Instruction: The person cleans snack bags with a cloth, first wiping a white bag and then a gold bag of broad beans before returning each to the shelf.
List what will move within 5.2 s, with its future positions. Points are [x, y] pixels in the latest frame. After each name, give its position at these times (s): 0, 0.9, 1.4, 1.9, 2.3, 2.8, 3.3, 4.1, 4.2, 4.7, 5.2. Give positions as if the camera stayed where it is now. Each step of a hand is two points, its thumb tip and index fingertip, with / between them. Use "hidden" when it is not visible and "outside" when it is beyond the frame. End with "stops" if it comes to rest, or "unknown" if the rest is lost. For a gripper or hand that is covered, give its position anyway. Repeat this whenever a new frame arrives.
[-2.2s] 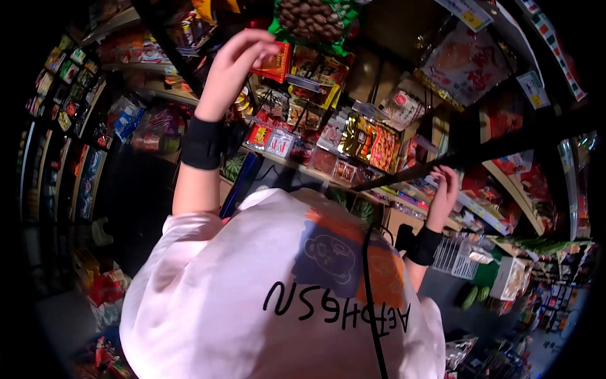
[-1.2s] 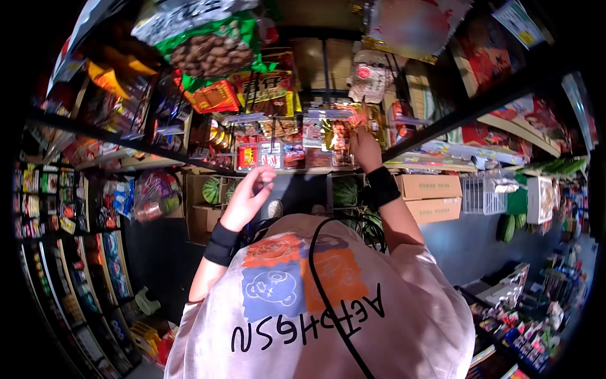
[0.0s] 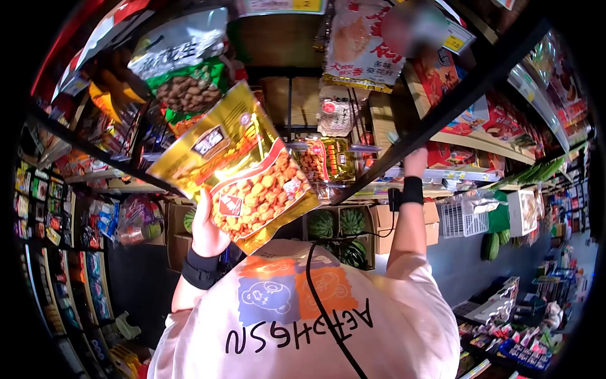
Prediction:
gold bag of broad beans: [241, 171] [279, 178] [234, 139] [214, 91] [222, 87] [245, 71] [210, 55] [228, 42] [232, 34] [258, 41] [279, 48]
green and white striped cloth: [396, 138] [377, 179] [330, 169] [308, 138] [311, 140] [331, 123] [253, 59] [249, 48] [250, 42] [326, 139] [368, 204]
left hand: [201, 189]/[234, 176] [256, 170]/[299, 177] [196, 126]/[235, 129] [183, 129]/[190, 84] [187, 122]/[188, 81] [201, 102]/[202, 63] [204, 99]/[209, 63] [228, 79]/[228, 49] [238, 73]/[236, 46] [237, 97]/[251, 85] [285, 173]/[287, 177]
right hand: [408, 147]/[416, 145] [355, 195]/[354, 179] [298, 180]/[312, 155] [279, 141]/[300, 120] [286, 144]/[304, 126] [325, 120]/[336, 110] [267, 68]/[265, 13] [267, 58]/[254, 10] [268, 51]/[255, 6] [304, 36]/[296, 17] [381, 204]/[382, 191]

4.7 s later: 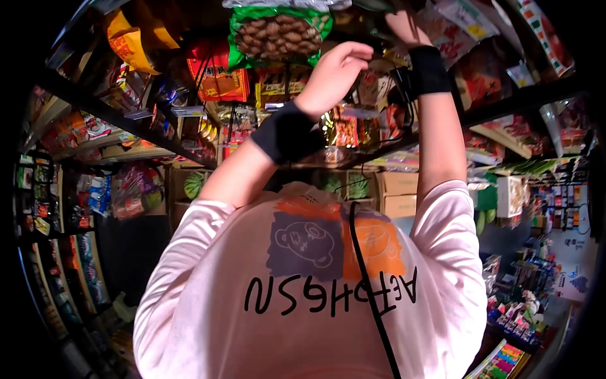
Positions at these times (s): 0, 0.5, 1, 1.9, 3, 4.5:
gold bag of broad beans: [345, 128] [345, 128] [352, 127] [393, 168] [420, 106] [434, 92]
green and white striped cloth: [413, 116] [416, 173] [420, 200] hidden [422, 154] [476, 94]
left hand: [361, 60]/[371, 52] [328, 137]/[327, 140] [331, 133]/[330, 136] [373, 200]/[373, 196] [401, 130]/[412, 123] [454, 55]/[472, 30]
right hand: [389, 15]/outside [429, 174]/[427, 163] [430, 203]/[429, 193] [413, 176]/[401, 169] [419, 181]/[417, 162] [471, 96]/[456, 82]

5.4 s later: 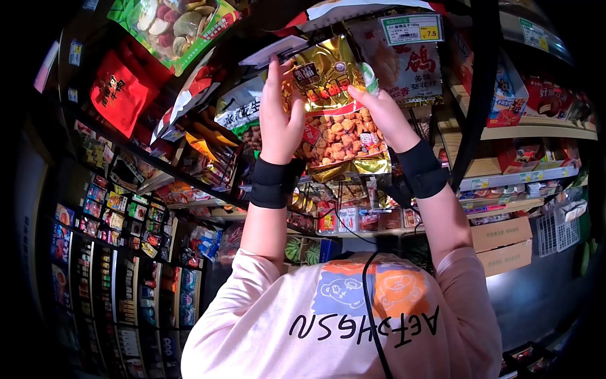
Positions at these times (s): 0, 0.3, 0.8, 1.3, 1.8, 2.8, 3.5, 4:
gold bag of broad beans: [336, 112] [343, 111] [339, 56] [333, 76] [328, 96] stops
gold bag of broad beans: [399, 185] [399, 185] [399, 185] [399, 185] [399, 185] [398, 175] [406, 209] [367, 169]
green and white striped cloth: [368, 80] [373, 82] [369, 95] [437, 164] [400, 220] [403, 201] [448, 233] [377, 190]
left hand: [294, 94]/[272, 57] [311, 101]/[301, 73] [354, 88]/[344, 60] [355, 81]/[344, 58] [313, 199]/[319, 196] [316, 223]/[322, 222] [391, 221]/[401, 217] [355, 206]/[369, 196]
right hand: [353, 88]/[344, 89] [358, 89]/[349, 91] [362, 82]/[360, 94] [454, 160]/[449, 148] [406, 203]/[402, 204] [410, 184]/[405, 184] [459, 212]/[456, 206] [363, 224]/[347, 200]

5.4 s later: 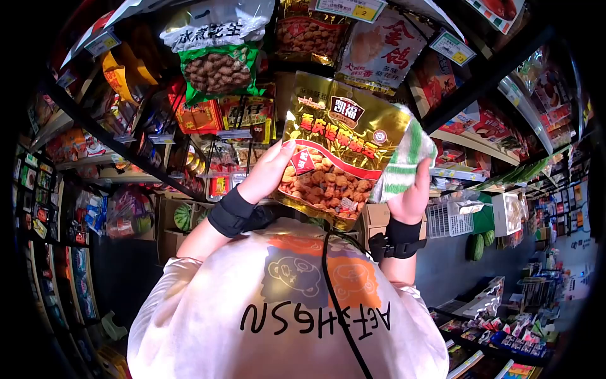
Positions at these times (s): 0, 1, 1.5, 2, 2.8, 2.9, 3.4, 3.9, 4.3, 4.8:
gold bag of broad beans: [339, 153] [297, 74] [305, 61] [311, 56] [313, 46] stops
gold bag of broad beans: hidden hidden [323, 157] [323, 157] [323, 157] [323, 157] [323, 157] [324, 154] [324, 153] [336, 152]
green and white striped cloth: [405, 159] [370, 76] [363, 65] [354, 77] [375, 188] [364, 194] [314, 183] [298, 182] [301, 172] [343, 184]
left hand: [293, 142]/[307, 144] [250, 74]/[267, 75] [262, 58]/[282, 61] [277, 51]/[290, 55] [296, 55]/[289, 47] [294, 73]/[291, 60] [228, 159]/[235, 157] [201, 189]/[206, 184] [198, 187]/[204, 183] [248, 177]/[257, 175]
right hand: [428, 160]/[405, 135] [393, 37]/[380, 19] [382, 24]/[373, 7] [371, 40]/[364, 24] [389, 169]/[384, 159] [375, 175]/[370, 169] [324, 170]/[316, 171] [310, 170]/[309, 168] [314, 158]/[313, 158] [349, 164]/[343, 164]

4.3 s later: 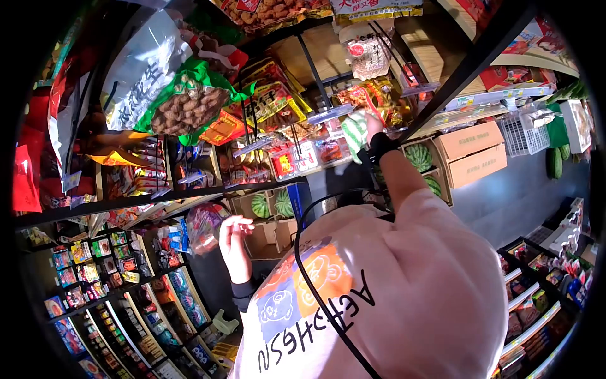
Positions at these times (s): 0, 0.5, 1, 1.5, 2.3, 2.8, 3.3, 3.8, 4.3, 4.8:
gold bag of broad beans: [373, 102] [381, 109] [397, 155] [422, 137] [381, 133] [391, 156] [407, 101] [386, 60] [349, 67] [317, 72]
green and white striped cloth: [355, 133] [402, 147] [435, 204] [423, 170] [403, 213] [493, 145] [399, 208] [399, 183] [385, 198] [386, 209]
left hand: [237, 226]/[241, 218] [284, 193]/[294, 185] [378, 183]/[386, 168] [392, 197]/[397, 177] [343, 208]/[352, 181] [326, 179]/[342, 165] [242, 107]/[209, 55] [173, 105]/[149, 39] [100, 90]/[68, 58] unknown
right hand: [364, 112]/[363, 112] [401, 121]/[395, 123] [439, 175]/[430, 170] [389, 197]/[385, 168] [442, 161]/[424, 149] [525, 147]/[489, 114] [445, 162]/[437, 124] [440, 117]/[428, 76] [421, 124]/[402, 77] [404, 128]/[376, 72]

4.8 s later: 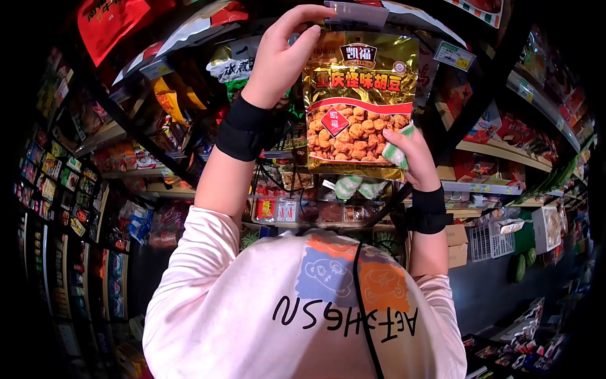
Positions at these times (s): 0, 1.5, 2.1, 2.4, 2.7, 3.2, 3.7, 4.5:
gold bag of broad beans: [360, 104] [347, 60] [353, 80] [341, 91] hidden hidden hidden hidden
green and white striped cloth: [369, 182] [352, 123] [414, 123] [405, 133] [397, 168] [354, 181] [348, 178] [345, 179]
small price label: [329, 184] [351, 155] [361, 142] [367, 134] [351, 150] [338, 155] stops
left hand: [321, 34]/[331, 15] [347, 95]/[351, 73] [337, 99]/[340, 82] [363, 144]/[361, 132] [347, 144]/[343, 141] [329, 151]/[326, 147] [326, 152]/[323, 150] [327, 152]/[330, 151]
right hand: [388, 131]/[382, 114] [367, 78]/[360, 80] [442, 100]/[427, 89] [432, 107]/[426, 97] [408, 136]/[402, 133] [357, 159]/[358, 147] [348, 165]/[346, 152] [346, 165]/[345, 154]

